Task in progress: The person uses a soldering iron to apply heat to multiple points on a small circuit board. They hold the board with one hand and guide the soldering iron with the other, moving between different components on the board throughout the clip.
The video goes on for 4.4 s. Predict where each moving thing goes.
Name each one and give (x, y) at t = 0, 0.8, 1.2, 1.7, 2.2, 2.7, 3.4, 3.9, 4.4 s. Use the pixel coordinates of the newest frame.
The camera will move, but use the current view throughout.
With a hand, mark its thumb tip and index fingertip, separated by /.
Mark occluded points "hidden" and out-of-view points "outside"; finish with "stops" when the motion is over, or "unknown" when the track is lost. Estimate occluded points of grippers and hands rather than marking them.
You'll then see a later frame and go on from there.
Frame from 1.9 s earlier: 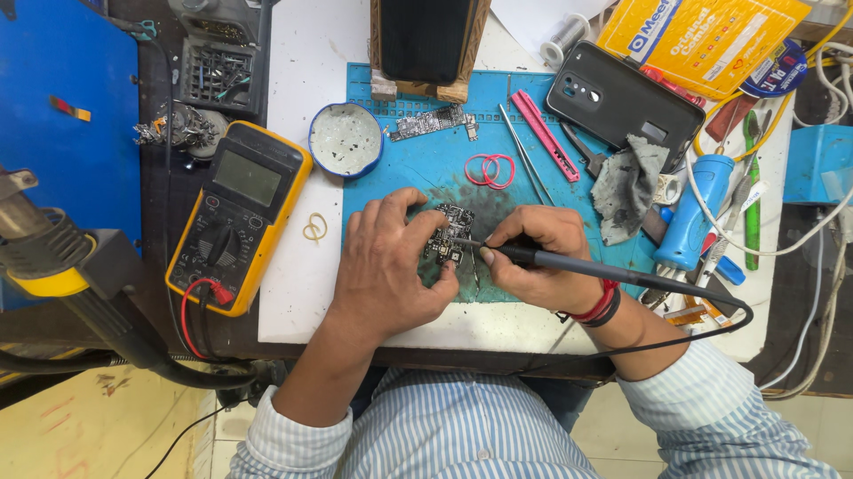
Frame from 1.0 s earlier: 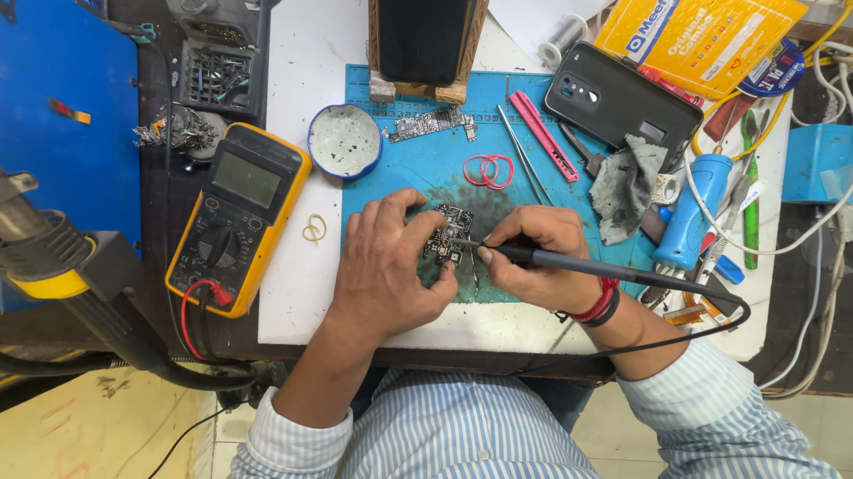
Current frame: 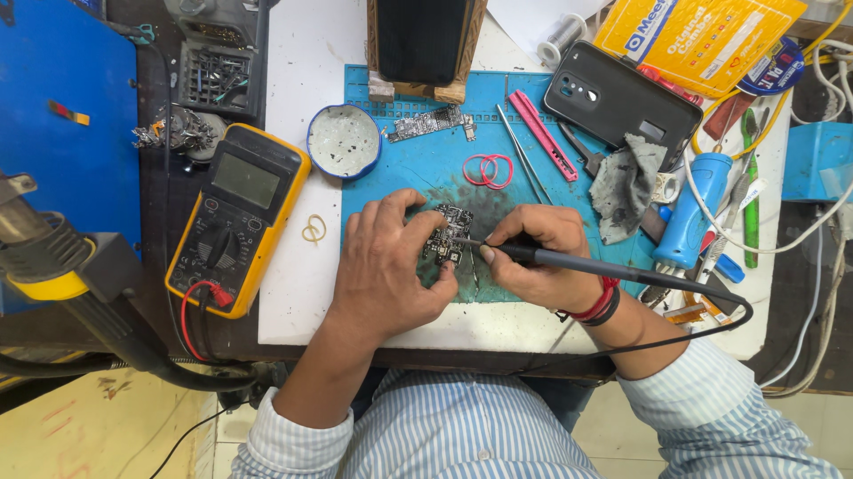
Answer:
left hand: (443, 268)/(437, 220) (444, 268)/(438, 220) (445, 269)/(437, 221) (445, 269)/(437, 221) (446, 268)/(438, 223) (445, 269)/(437, 224) (448, 274)/(447, 202) (449, 271)/(437, 211) (449, 270)/(438, 213)

